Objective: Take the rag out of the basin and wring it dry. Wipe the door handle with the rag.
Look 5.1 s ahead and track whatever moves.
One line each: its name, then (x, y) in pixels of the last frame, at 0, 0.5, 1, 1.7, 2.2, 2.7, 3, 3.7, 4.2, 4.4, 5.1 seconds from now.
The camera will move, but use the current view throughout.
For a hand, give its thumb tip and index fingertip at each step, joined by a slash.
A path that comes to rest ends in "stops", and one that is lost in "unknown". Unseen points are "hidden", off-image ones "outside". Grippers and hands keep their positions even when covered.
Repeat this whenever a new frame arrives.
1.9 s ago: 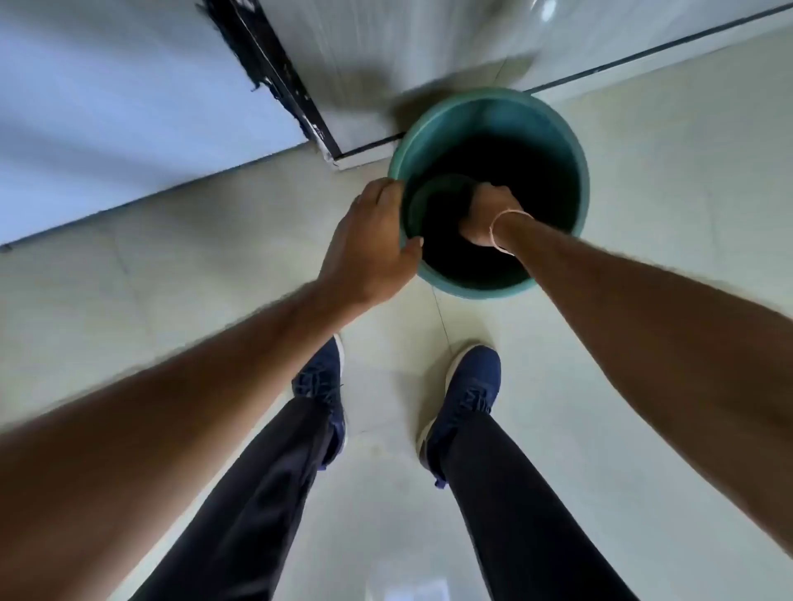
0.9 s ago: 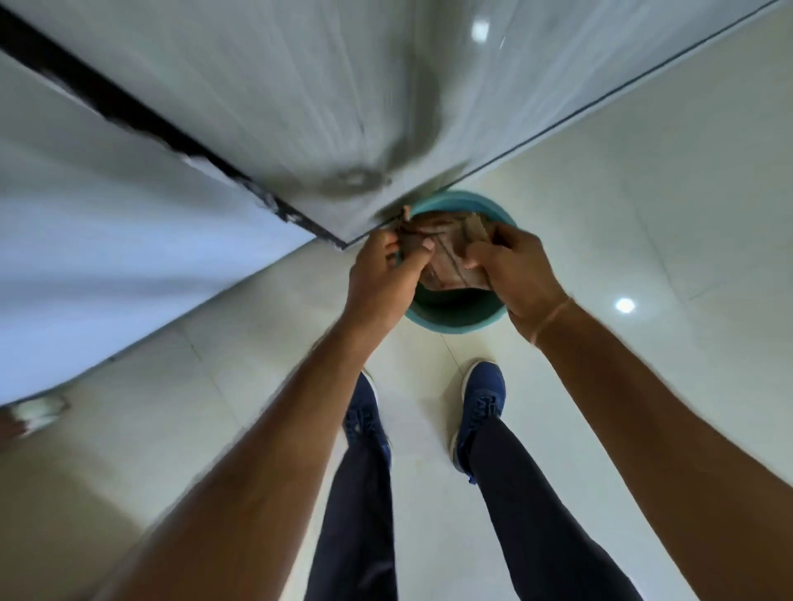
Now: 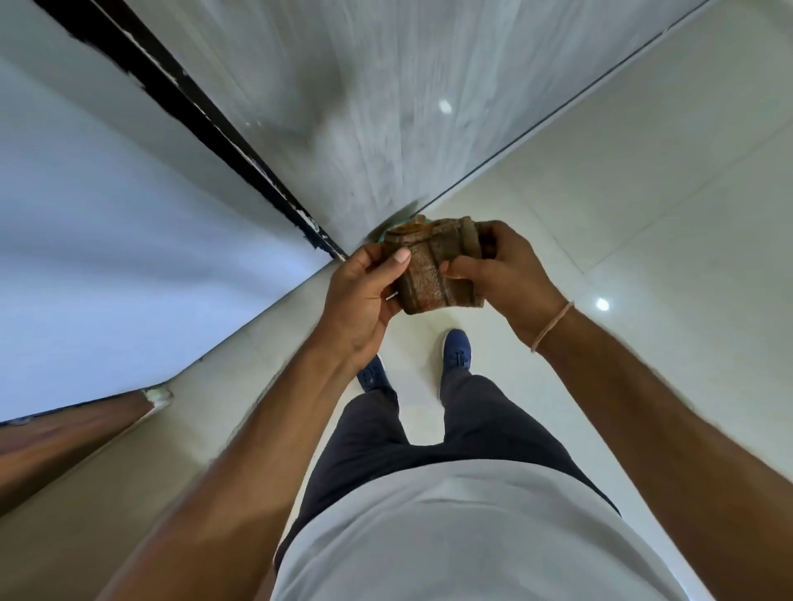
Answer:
brown striped rag: (432, 264) (316, 278) (2, 505) outside outside outside outside outside outside outside outside
left hand: (406, 258)/(413, 243) (263, 283)/(287, 264) outside outside outside outside outside outside outside outside outside
right hand: (441, 267)/(459, 240) (334, 270)/(317, 269) (3, 487)/(20, 455) outside outside outside outside outside outside outside outside

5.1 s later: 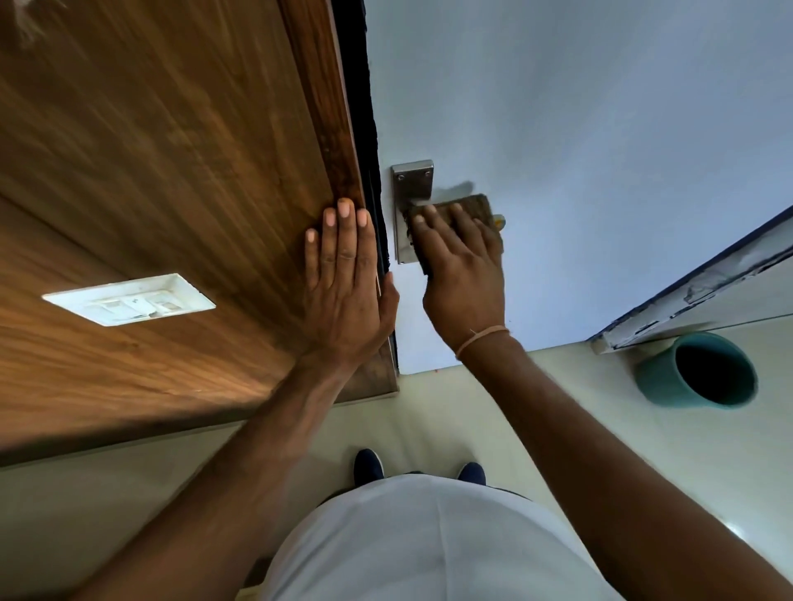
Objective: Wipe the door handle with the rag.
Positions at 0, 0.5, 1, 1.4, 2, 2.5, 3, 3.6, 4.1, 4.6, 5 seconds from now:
brown striped rag: (449, 219) (473, 213) (512, 213) (447, 216) (427, 227) (457, 223) (474, 222) (490, 221) (487, 220) (473, 220) (509, 257)
left hand: (384, 268)/(354, 212) (380, 265)/(349, 211) (383, 265)/(347, 214) (384, 266)/(351, 213) (368, 276)/(354, 217) (373, 276)/(349, 215) (376, 278)/(350, 215) stops
right hand: (441, 256)/(426, 214) (474, 251)/(455, 210) (508, 243)/(494, 202) (430, 251)/(420, 212) (433, 233)/(422, 229) (463, 224)/(452, 225) (483, 223)/(473, 221) (497, 218)/(487, 202) (492, 221)/(484, 199) (486, 226)/(471, 202) (510, 250)/(523, 233)

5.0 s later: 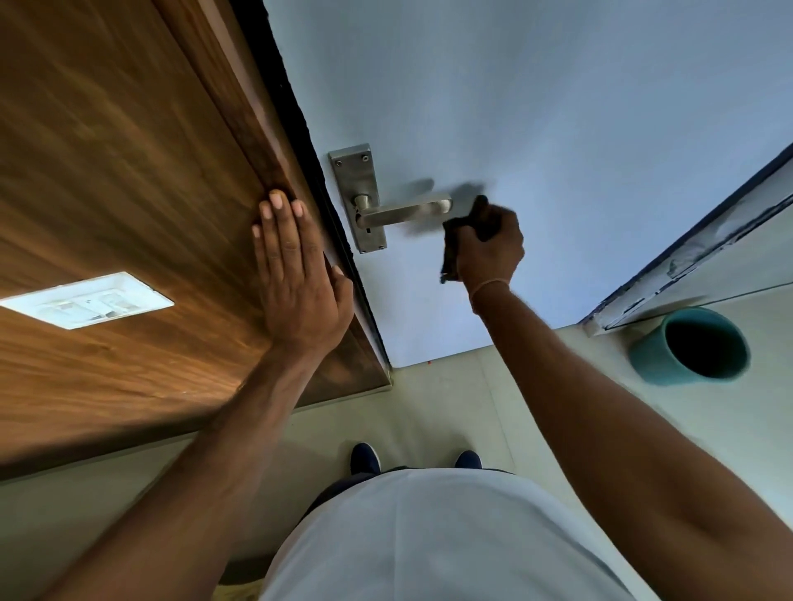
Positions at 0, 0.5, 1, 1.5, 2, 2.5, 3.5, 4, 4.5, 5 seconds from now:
brown striped rag: (463, 238) (391, 247) (373, 223) (406, 221) (412, 216) (434, 206) (388, 202) (383, 205) (381, 213) (347, 234)
right hand: (462, 230)/(475, 213) (411, 243)/(374, 230) (366, 236)/(355, 211) (396, 237)/(393, 213) (399, 241)/(403, 206) (434, 235)/(429, 189) (385, 206)/(387, 210) (382, 214)/(399, 220) (395, 224)/(386, 208) (360, 229)/(351, 230)

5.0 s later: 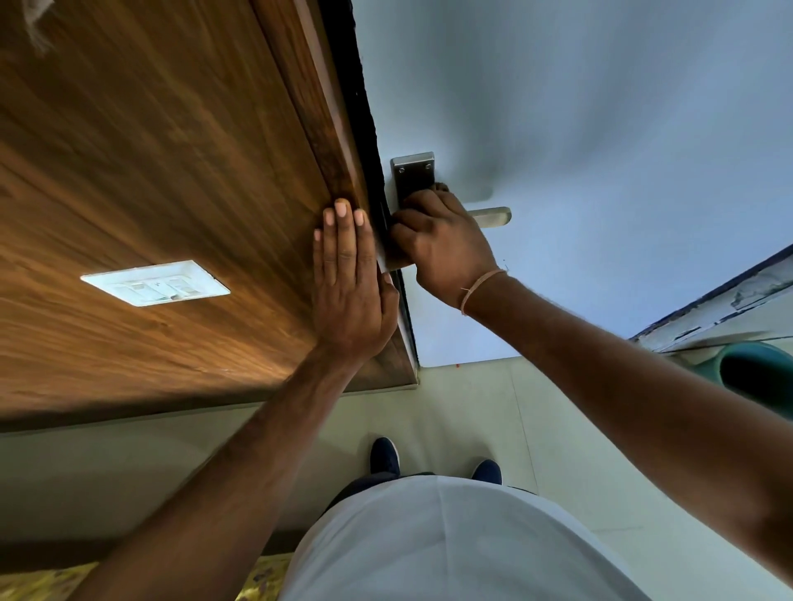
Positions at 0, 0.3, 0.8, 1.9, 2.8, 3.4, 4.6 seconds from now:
brown striped rag: (400, 242) (420, 228) (412, 239) (477, 226) (467, 289) (424, 259) (438, 232)
right hand: (415, 239)/(404, 237) (443, 230)/(423, 208) (432, 223)/(406, 222) (492, 235)/(470, 232) (467, 295)/(463, 281) (431, 267)/(410, 247) (440, 257)/(440, 219)

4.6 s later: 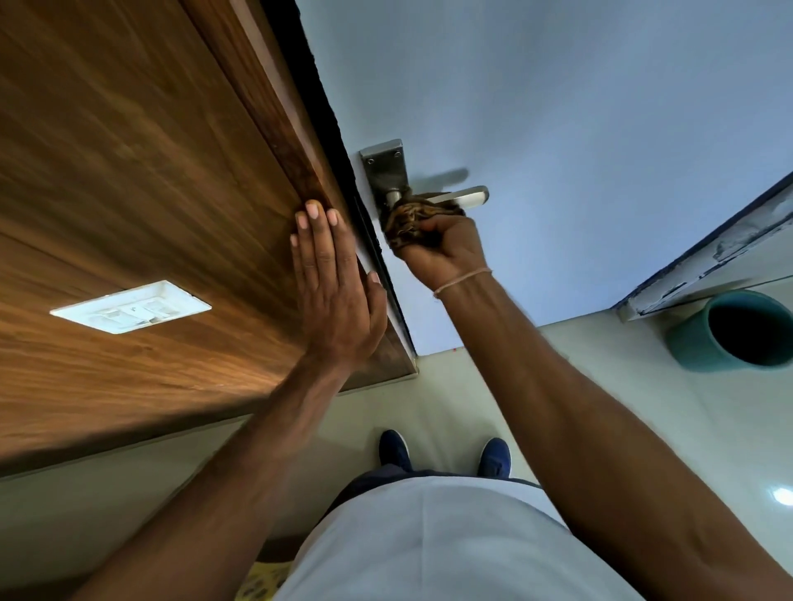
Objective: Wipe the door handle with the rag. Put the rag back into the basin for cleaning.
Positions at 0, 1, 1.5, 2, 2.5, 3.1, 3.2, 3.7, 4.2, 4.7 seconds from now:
brown striped rag: (416, 221) (409, 204) (423, 225) (400, 222) (483, 198) (490, 199) (518, 202) (546, 270) (697, 352) outside
left hand: (365, 266)/(322, 215) (360, 267)/(320, 214) (361, 268)/(323, 216) (358, 271)/(322, 216) (362, 269)/(321, 215) (365, 271)/(323, 215) (367, 272)/(323, 216) (490, 280)/(488, 231) (677, 319)/(675, 324) outside
right hand: (421, 246)/(416, 207) (428, 201)/(421, 179) (435, 219)/(434, 222) (395, 245)/(417, 228) (471, 202)/(490, 194) (476, 209)/(493, 193) (494, 207)/(519, 193) (556, 286)/(535, 254) (709, 358)/(693, 326) outside

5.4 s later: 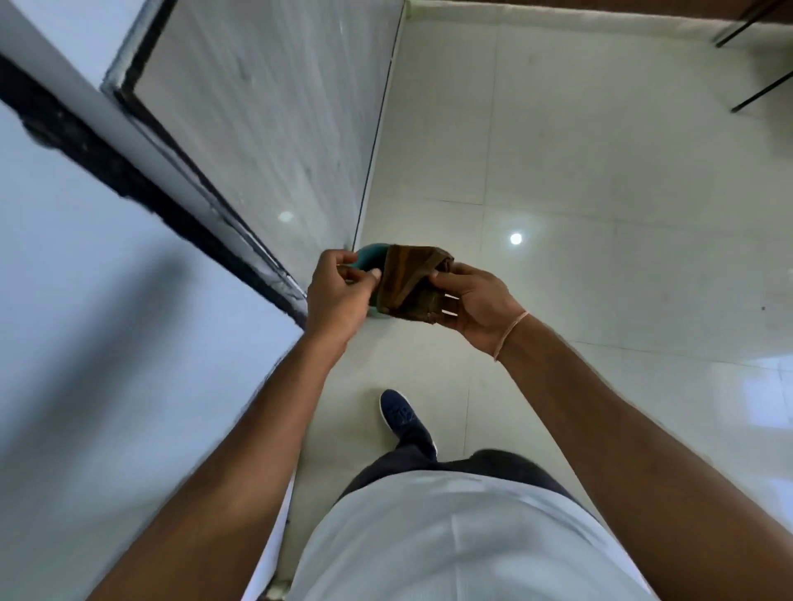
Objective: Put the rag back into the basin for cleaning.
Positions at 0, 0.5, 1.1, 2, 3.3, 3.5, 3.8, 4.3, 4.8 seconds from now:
brown striped rag: (413, 283) (381, 188) (377, 157) (367, 160) (371, 181) (370, 184) (366, 190) (365, 195) (373, 234)
left hand: (375, 268)/(361, 259) (391, 174)/(385, 177) (342, 147)/(349, 161) (329, 175)/(331, 177) (359, 168)/(366, 171) (359, 172)/(365, 172) (354, 177)/(360, 175) (342, 167)/(359, 195) (370, 220)/(367, 235)
right hand: (431, 280)/(425, 272) (394, 191)/(395, 176) (401, 137)/(401, 136) (401, 130)/(401, 123) (378, 168)/(380, 175) (375, 173)/(376, 177) (375, 180)/(374, 183) (378, 190)/(367, 185) (384, 226)/(379, 215)

